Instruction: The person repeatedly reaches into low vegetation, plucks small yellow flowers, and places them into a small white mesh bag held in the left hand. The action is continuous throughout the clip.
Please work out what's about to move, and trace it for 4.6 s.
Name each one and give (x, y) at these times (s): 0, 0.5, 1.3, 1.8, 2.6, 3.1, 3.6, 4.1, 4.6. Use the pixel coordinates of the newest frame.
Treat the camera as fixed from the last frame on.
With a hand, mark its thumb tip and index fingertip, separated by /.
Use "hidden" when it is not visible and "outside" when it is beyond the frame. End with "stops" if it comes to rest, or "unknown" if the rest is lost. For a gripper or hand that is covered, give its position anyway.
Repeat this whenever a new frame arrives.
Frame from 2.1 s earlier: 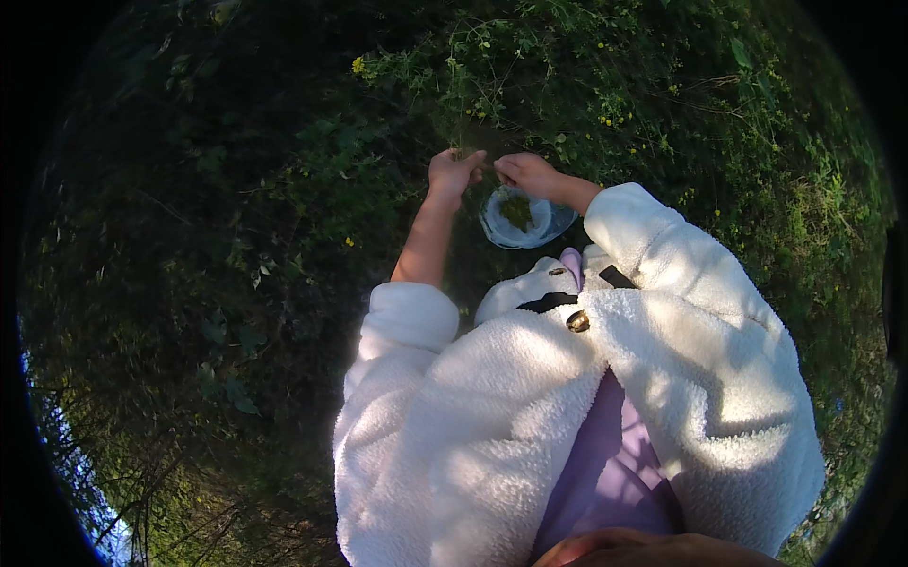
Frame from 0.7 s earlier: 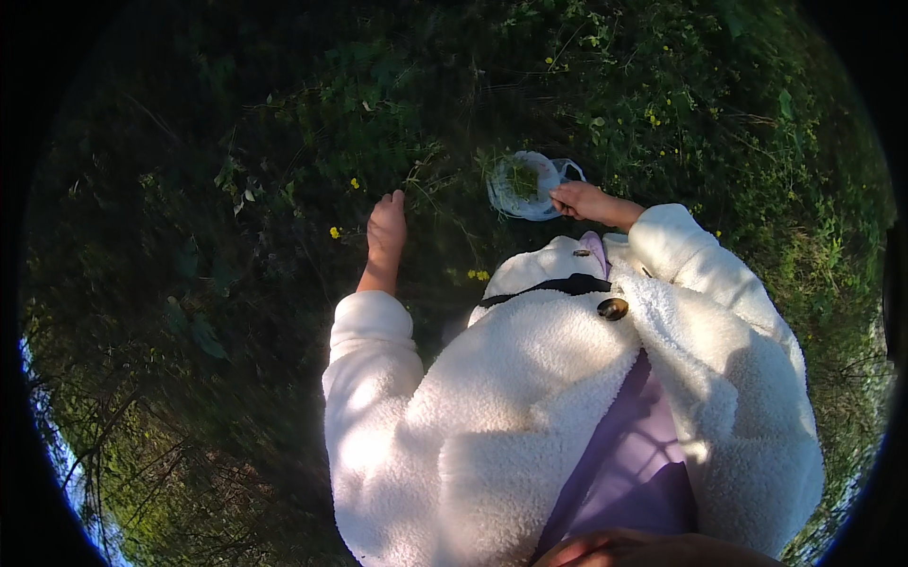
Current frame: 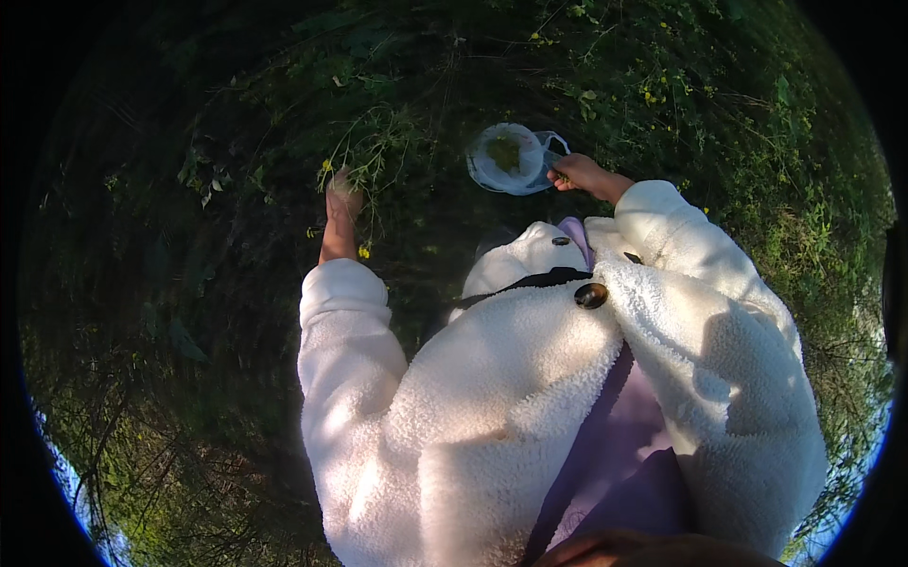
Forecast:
leafy branch with yellow flowers: (372, 149) (342, 111) (320, 147) (320, 151) (324, 121) stops
green sprig with small buds: hidden hidden hidden hidden hidden hidden outside (441, 3) (442, 34)
left hand: (358, 174)/(355, 173) (366, 175)/(358, 176) (348, 195)/(346, 199) (300, 229)/(307, 232) (332, 189)/(327, 194) (446, 19)/(426, 6) outside (424, 1)/(432, 10) (426, 44)/(422, 50)
right hand: (553, 161)/(551, 176) (542, 160)/(538, 153) outside outside (669, 68)/(662, 62) (751, 156)/(752, 150) (745, 227)/(747, 225) (738, 207)/(740, 204) (746, 213)/(746, 210)

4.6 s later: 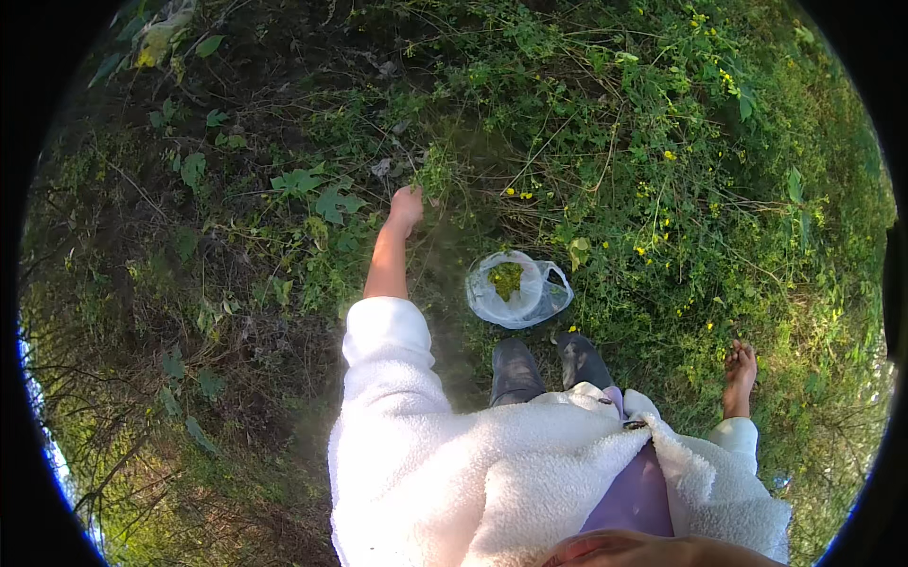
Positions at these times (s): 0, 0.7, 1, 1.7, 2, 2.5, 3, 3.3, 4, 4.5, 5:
green sprig with small buds: (434, 170) (521, 142) (499, 167) (515, 183) (530, 174) (551, 140) (690, 114) (808, 181) (522, 290) (481, 298) (520, 343)
left hand: (417, 185)/(415, 188) (526, 154)/(531, 157) (505, 193)/(501, 189) (524, 202)/(531, 200) (539, 192)/(545, 194) (542, 165)/(543, 149) (584, 93)/(584, 88) (810, 227)/(802, 129) (451, 248)/(529, 225) (389, 282)/(443, 253) (439, 341)/(486, 315)
right hand: (742, 348)/(742, 344) (729, 311)/(734, 290) (531, 165)/(520, 157) (505, 149)/(513, 159) (521, 139)/(520, 140) (560, 87)/(552, 84) unknown

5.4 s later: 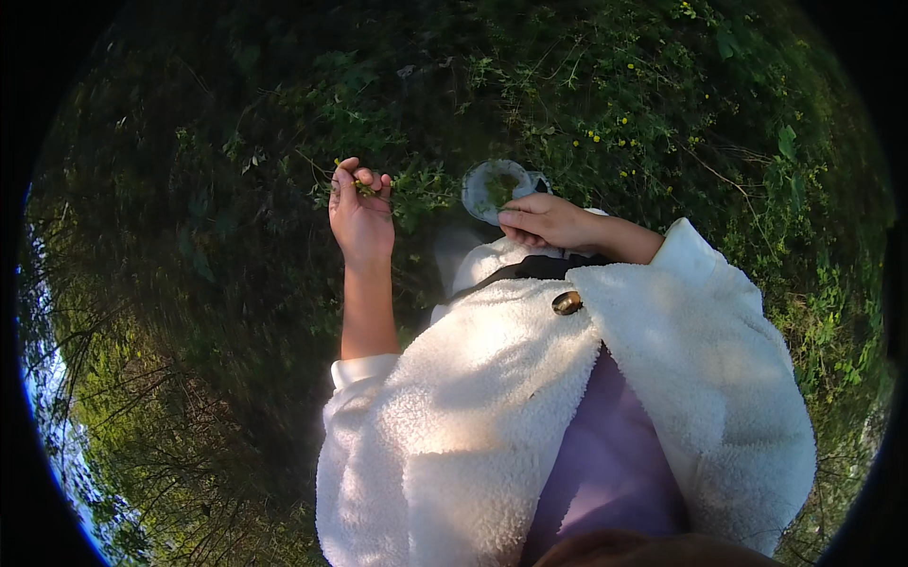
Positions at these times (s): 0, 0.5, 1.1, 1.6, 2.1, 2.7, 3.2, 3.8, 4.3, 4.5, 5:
green sprig with small buds: (383, 186) (360, 177) (310, 111) (365, 119) (335, 115) (360, 126) (337, 133) (329, 180) hidden hidden hidden
left hand: (340, 171)/(356, 161) (327, 169)/(342, 161) (308, 99)/(328, 93) (376, 120)/(380, 122) (316, 92)/(328, 91) (344, 113)/(364, 109) (326, 122)/(352, 116) (317, 180)/(331, 182) (333, 231)/(328, 233) (336, 206)/(334, 203) (436, 132)/(438, 128)
right hand: (502, 214)/(521, 238) (483, 183)/(502, 209) (428, 127)/(425, 145) (389, 118)/(392, 139) (420, 146)/(415, 149) (403, 157)/(408, 145) (386, 172)/(407, 161) (459, 180)/(467, 186) (494, 181)/(491, 177) (490, 122)/(499, 119) (499, 115)/(492, 121)

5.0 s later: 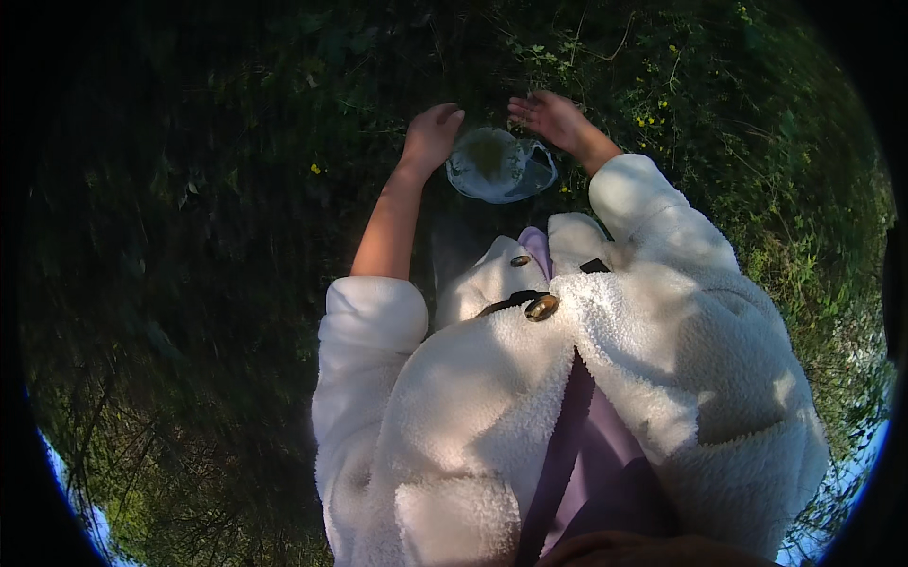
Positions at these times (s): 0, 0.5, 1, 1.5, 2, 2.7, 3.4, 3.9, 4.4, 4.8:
left hand: (460, 115)/(454, 108) (524, 122)/(534, 125) (496, 109)/(505, 110) (521, 138)/(529, 144) (513, 135)/(521, 137) (468, 45)/(473, 47) (482, 67)/(488, 69) (458, 67)/(461, 68) (523, 34)/(533, 39) (526, 38)/(531, 39)
right hand: (532, 91)/(525, 99) (538, 141)/(535, 158) (549, 134)/(544, 147) outside/(492, 11) (484, 11)/(475, 21) (483, 56)/(481, 63) outside outside/(468, 2) (524, 46)/(516, 53) (545, 59)/(544, 73)

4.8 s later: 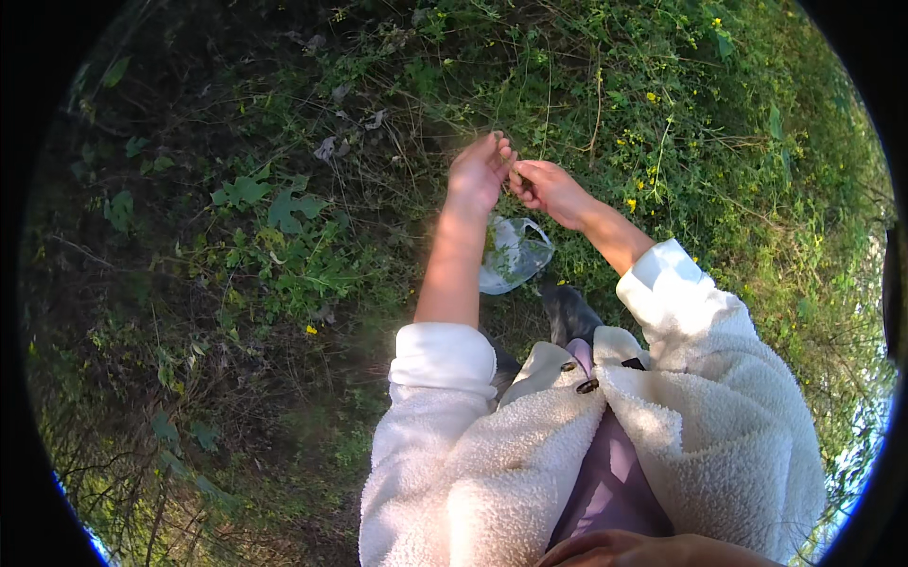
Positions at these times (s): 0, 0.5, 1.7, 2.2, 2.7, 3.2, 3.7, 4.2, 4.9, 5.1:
left hand: (490, 136)/(495, 135) (495, 146)/(500, 144) (510, 147)/(525, 154) (519, 145)/(529, 142) (539, 145)/(536, 141) (529, 139)/(538, 141) (524, 139)/(535, 142) (553, 149)/(559, 149) (581, 196)/(576, 181) (552, 285)/(555, 273)
right hand: (517, 163)/(519, 183) (531, 185)/(534, 201) (522, 155)/(523, 169) (535, 153)/(529, 165) (550, 139)/(531, 144) (540, 151)/(532, 164) (539, 153)/(540, 172) (569, 169)/(551, 169) (568, 209)/(553, 208) (529, 283)/(518, 286)

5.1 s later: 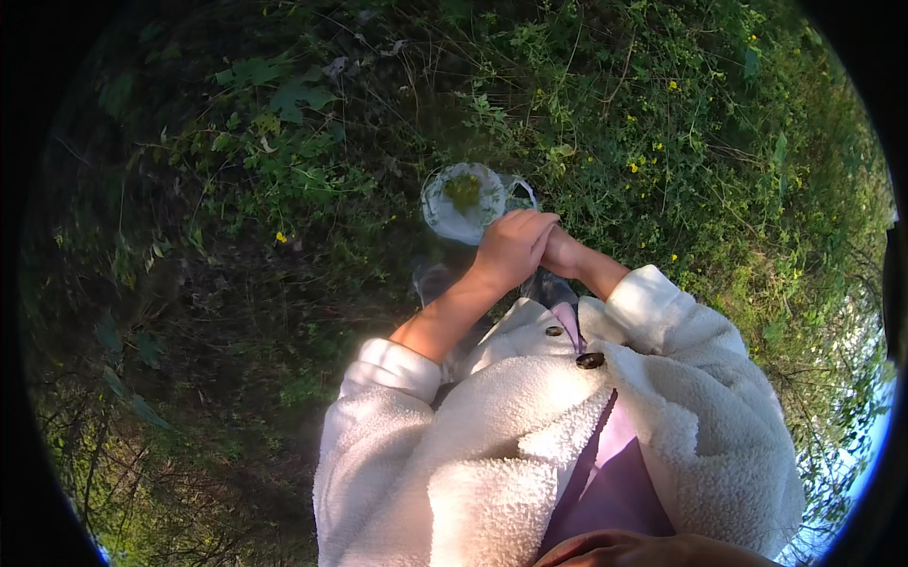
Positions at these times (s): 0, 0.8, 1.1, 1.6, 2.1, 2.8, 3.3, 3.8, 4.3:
left hand: (548, 226)/(553, 213) (431, 271)/(434, 266) (427, 307)/(425, 312) (426, 308)/(421, 318) (426, 304)/(422, 314) (458, 165)/(464, 164) (479, 46)/(488, 46) (488, 54)/(492, 53) (460, 89)/(478, 87)
right hand: (519, 227)/(506, 228) (452, 189)/(449, 192) (395, 33)/(388, 28) (373, 17)/(370, 13) outside (483, 26)/(482, 18) (480, 59)/(481, 56) (499, 71)/(497, 66) (491, 69)/(481, 68)

